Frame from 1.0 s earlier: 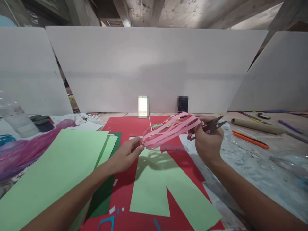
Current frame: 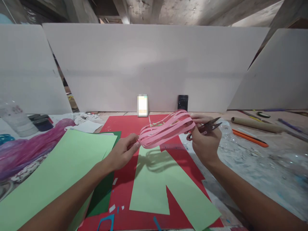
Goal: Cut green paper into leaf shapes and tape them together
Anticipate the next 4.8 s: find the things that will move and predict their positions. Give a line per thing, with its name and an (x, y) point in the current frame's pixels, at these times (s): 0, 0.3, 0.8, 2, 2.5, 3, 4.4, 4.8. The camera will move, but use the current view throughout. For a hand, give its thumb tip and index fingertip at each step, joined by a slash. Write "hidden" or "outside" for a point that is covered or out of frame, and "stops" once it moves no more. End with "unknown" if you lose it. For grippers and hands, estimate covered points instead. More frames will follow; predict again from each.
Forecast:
pink ribbon loop bundle on a stick: (166, 129) (166, 129) (166, 129) (165, 129) (166, 129) (166, 131) (155, 125) (156, 129)
small dark scissors: (205, 127) (206, 128) (205, 127) (205, 127) (205, 128) (203, 127) (196, 125) (194, 126)
left hand: (141, 143)/(140, 146) (141, 143)/(138, 148) (141, 143)/(137, 148) (141, 141)/(139, 147) (142, 144)/(142, 148) (142, 143)/(140, 149) (134, 137)/(130, 140) (132, 138)/(131, 138)
right hand: (188, 120)/(192, 124) (188, 119)/(192, 124) (188, 120)/(192, 124) (185, 121)/(191, 125) (186, 121)/(191, 125) (185, 122)/(189, 125) (185, 121)/(184, 117) (185, 120)/(182, 122)

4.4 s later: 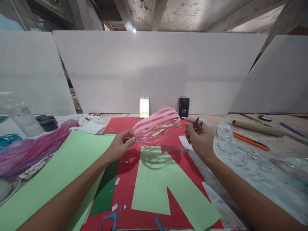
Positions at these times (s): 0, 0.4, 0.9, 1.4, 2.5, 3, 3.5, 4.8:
pink ribbon loop bundle on a stick: (157, 126) (158, 131) (157, 130) (158, 129) (157, 131) (158, 134) stops
left hand: (137, 138)/(133, 141) (135, 139)/(134, 139) (131, 138)/(132, 137) stops
right hand: (186, 123)/(185, 120) (186, 122)/(183, 124) (184, 123)/(182, 125) (183, 124)/(182, 127) (184, 127)/(186, 123) (182, 126)/(184, 126) stops

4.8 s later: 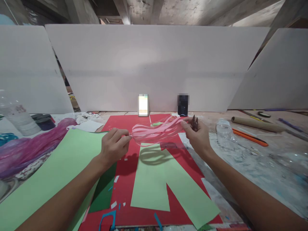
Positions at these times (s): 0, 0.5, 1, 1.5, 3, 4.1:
small dark scissors: (194, 125) (192, 125) (192, 126) (190, 127) (188, 129) (189, 130)
left hand: (127, 136)/(130, 140) (126, 136)/(131, 139) (126, 135)/(131, 137) (126, 136)/(131, 137) (123, 137)/(125, 138) (122, 137)/(123, 140)
right hand: (182, 122)/(183, 123) (182, 124)/(185, 128) (180, 124)/(189, 131) (179, 124)/(185, 130) (177, 126)/(181, 132) (176, 127)/(181, 134)

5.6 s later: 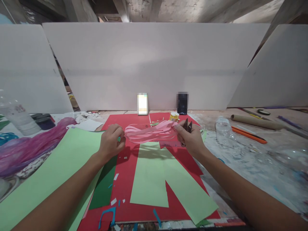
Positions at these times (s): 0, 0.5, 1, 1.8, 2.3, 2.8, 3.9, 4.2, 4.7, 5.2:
pink ribbon loop bundle on a stick: (150, 132) (151, 132) (152, 131) (125, 114) (122, 115) stops
small dark scissors: (187, 129) (186, 128) (184, 130) (175, 133) (169, 139) (169, 139) (170, 133) (166, 133) (162, 135) (160, 138)
wide light green paper sheet: (150, 175) (150, 175) (150, 175) (150, 175) (150, 175) (149, 175) (149, 152) (144, 143) (139, 146) (139, 147)
left hand: (121, 136)/(120, 139) (122, 135)/(121, 139) (123, 136)/(122, 139) (126, 125)/(126, 119) (151, 156)/(152, 145) (150, 156)/(151, 145) (150, 144)/(152, 145) (146, 140)/(145, 144) (140, 140)/(139, 145) (140, 142)/(139, 147)
right hand: (174, 125)/(179, 132) (174, 124)/(180, 131) (175, 123)/(180, 129) (176, 138)/(172, 127) (172, 142)/(166, 138) (169, 142)/(164, 138) (161, 135)/(164, 138) (163, 135)/(161, 134) (164, 136)/(171, 147) (162, 138)/(164, 149)

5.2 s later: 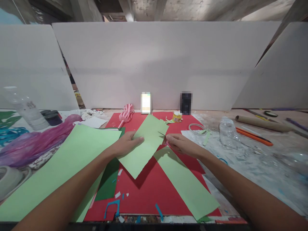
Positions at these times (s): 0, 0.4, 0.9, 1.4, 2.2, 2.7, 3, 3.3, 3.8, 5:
small dark scissors: (164, 135) (165, 135) (165, 135) (164, 136) (164, 137) (161, 138) (161, 138) (160, 139) (160, 141) (162, 142)
wide light green paper sheet: (144, 144) (144, 144) (144, 146) (143, 147) (145, 152) (147, 158) (143, 162) (142, 167) (143, 171) (141, 177)
left hand: (145, 139)/(143, 144) (145, 139)/(142, 144) (145, 140)/(143, 144) (145, 140)/(140, 145) (148, 144)/(149, 149) (150, 140)/(153, 147) (150, 141)/(155, 146) (151, 143)/(154, 151) (153, 145)/(155, 155) (155, 149)/(158, 157)
right hand: (166, 136)/(168, 147) (166, 135)/(166, 147) (166, 135)/(169, 147) (166, 136)/(170, 147) (165, 136)/(179, 146) (162, 137)/(175, 146) (162, 138)/(173, 147) (161, 139)/(170, 149) (160, 140)/(162, 151) (161, 142)/(163, 155)

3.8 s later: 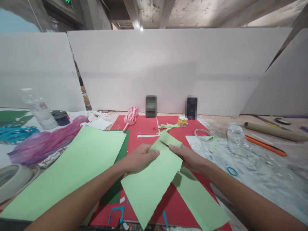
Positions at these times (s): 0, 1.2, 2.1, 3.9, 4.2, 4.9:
small dark scissors: (167, 146) (169, 148) (168, 149) (176, 150) (176, 150) (170, 145)
wide light green paper sheet: (152, 177) (151, 183) (150, 186) (132, 152) stops
small light green paper piece: hidden hidden (170, 140) (148, 136) (147, 132) (150, 134)
left hand: (161, 151)/(162, 160) (163, 155)/(166, 163) (163, 158)/(159, 169) (151, 139)/(142, 140) (151, 136)/(145, 139) (156, 138)/(155, 141)
right hand: (168, 146)/(169, 156) (169, 148)/(171, 161) (168, 147)/(177, 159) unknown

